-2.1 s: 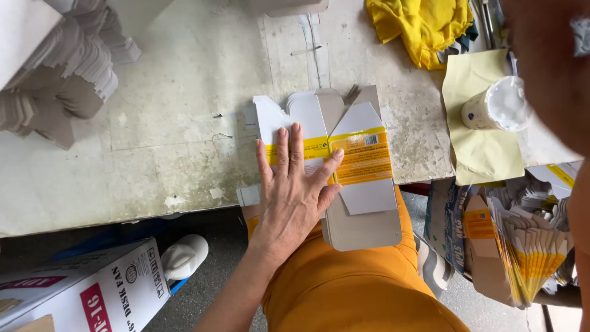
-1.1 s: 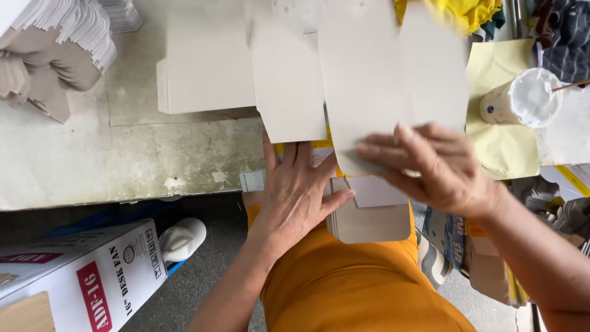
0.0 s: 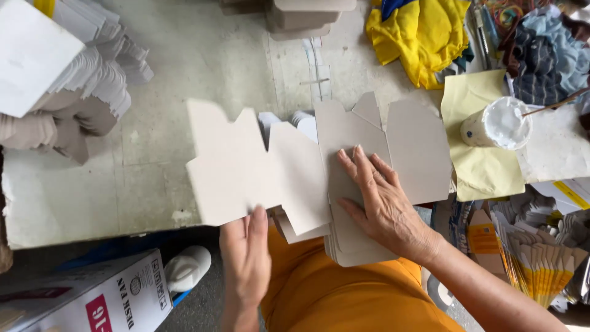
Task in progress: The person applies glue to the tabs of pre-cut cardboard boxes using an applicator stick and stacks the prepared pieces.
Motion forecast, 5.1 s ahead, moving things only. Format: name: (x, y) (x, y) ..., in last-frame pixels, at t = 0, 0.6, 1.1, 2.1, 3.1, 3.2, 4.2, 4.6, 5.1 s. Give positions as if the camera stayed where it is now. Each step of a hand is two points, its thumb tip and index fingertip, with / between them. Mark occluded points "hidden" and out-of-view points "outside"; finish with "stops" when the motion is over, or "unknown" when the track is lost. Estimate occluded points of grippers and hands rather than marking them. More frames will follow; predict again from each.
white and yellow cardboard box blank: (327, 173) (348, 175) (351, 172) (348, 178) (349, 178) (348, 179) (357, 181) (352, 175) (351, 176)
left hand: (273, 213)/(272, 187) (327, 200)/(315, 164) (328, 199)/(314, 160) (333, 202)/(317, 165) (334, 201)/(317, 165) stops
right hand: (343, 205)/(356, 150) (345, 207)/(364, 147) (351, 200)/(362, 145) (362, 168)/(346, 155) (368, 197)/(348, 190) (367, 184)/(344, 169) (532, 145)/(519, 117) (361, 168)/(345, 155) (361, 161)/(343, 148)

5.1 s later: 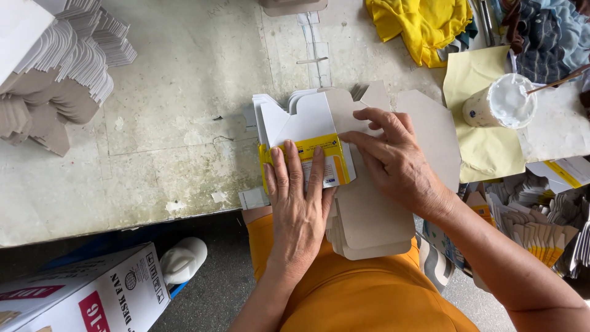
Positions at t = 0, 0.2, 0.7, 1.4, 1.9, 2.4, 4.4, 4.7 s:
white and yellow cardboard box blank: (352, 166) (353, 167) (358, 165) (332, 160) (333, 158) (336, 169) stops
left hand: (337, 190)/(319, 153) (337, 190)/(319, 153) (332, 188)/(314, 152) (330, 186)/(310, 145) (323, 186)/(322, 146) (352, 195)/(339, 161) (349, 190)/(336, 155) (349, 192)/(337, 156)
right hand: (363, 150)/(345, 137) (367, 159)/(347, 148) (453, 163)/(472, 124) (357, 172)/(362, 124) (351, 167)/(369, 123) (415, 39)/(420, 11) unknown

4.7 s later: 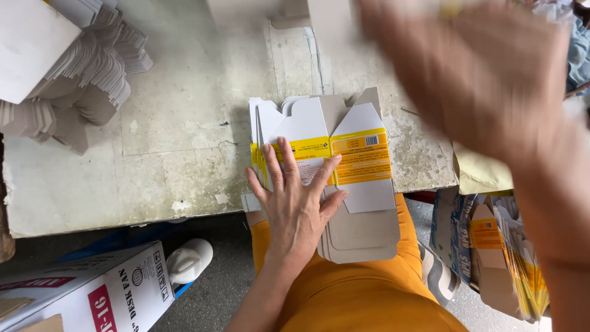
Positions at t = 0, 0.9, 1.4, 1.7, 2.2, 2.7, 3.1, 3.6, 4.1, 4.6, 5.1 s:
white and yellow cardboard box blank: hidden (318, 174) (344, 168) (344, 170) (344, 172) (347, 165) (346, 168) (360, 166) (329, 168) stops
left hand: (347, 194)/(336, 158) (285, 222)/(288, 203) (323, 193)/(301, 152) (325, 194)/(302, 152) (325, 191)/(305, 154) (327, 191)/(305, 153) (326, 191)/(305, 152) (325, 191)/(309, 157) (324, 193)/(307, 155) (324, 202)/(333, 163) (324, 200)/(333, 163)

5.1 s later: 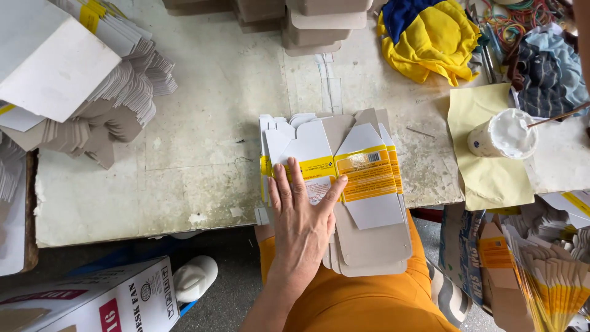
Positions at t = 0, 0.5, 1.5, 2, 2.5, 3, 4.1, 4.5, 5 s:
white and yellow cardboard box blank: hidden (337, 64) (345, 174) (352, 180) (357, 181) (352, 187) (355, 185) stops
left hand: (335, 212)/(344, 176) (333, 210)/(343, 176) (302, 201)/(281, 162) (327, 204)/(317, 167) (329, 203)/(321, 171) (325, 209)/(317, 177) (334, 206)/(321, 172) stops

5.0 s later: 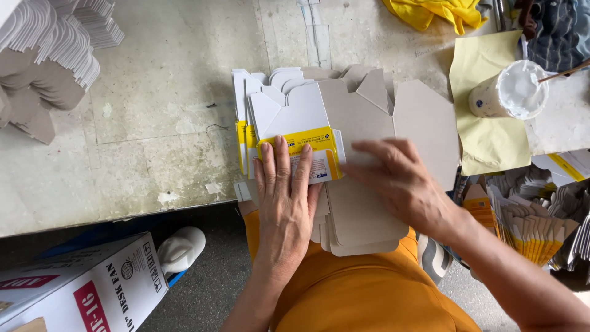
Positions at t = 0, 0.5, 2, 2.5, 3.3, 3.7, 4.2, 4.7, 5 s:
white and yellow cardboard box blank: (350, 159) (367, 152) (329, 160) hidden hidden hidden hidden hidden hidden
white and yellow cardboard box blank: hidden hidden hidden (324, 168) (350, 160) (357, 169) (364, 164) (358, 172) (373, 158)
left hand: (322, 186)/(308, 148) (322, 186)/(307, 149) (318, 186)/(336, 156) (312, 215)/(312, 200) (312, 178)/(287, 133) (331, 196)/(316, 152) (334, 195)/(333, 155) (328, 195)/(328, 158) (337, 186)/(334, 145)
right hand: (379, 179)/(345, 162) (476, 170)/(540, 67) (515, 59)/outside (363, 199)/(356, 138) (353, 165)/(387, 101) (353, 183)/(379, 115) (450, 147)/(472, 98) (583, 105)/(541, 95) (394, 154)/(382, 141)

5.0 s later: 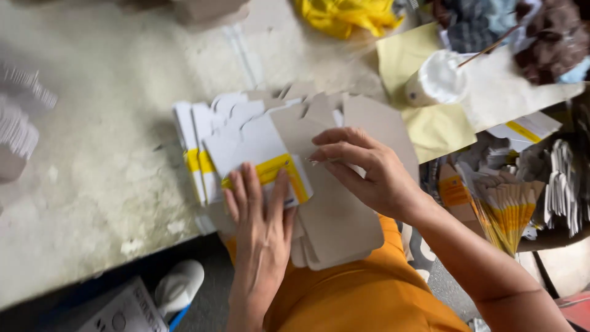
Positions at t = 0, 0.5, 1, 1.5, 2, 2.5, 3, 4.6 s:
white and yellow cardboard box blank: (318, 175) (312, 180) (308, 180) (310, 181) (313, 168) (283, 179) (274, 181) (280, 183)
left hand: (292, 209)/(278, 172) (295, 212)/(261, 177) (297, 213)/(262, 177) (295, 214)/(261, 177) (282, 201)/(258, 174) (281, 206)/(263, 171) (272, 199)/(274, 166) (274, 205)/(281, 170)
right hand: (332, 169)/(318, 160) (333, 197)/(303, 184) (329, 174)/(295, 171) (334, 196)/(296, 182) (417, 160)/(463, 73) (307, 181)/(296, 139) (298, 163)/(283, 125) outside

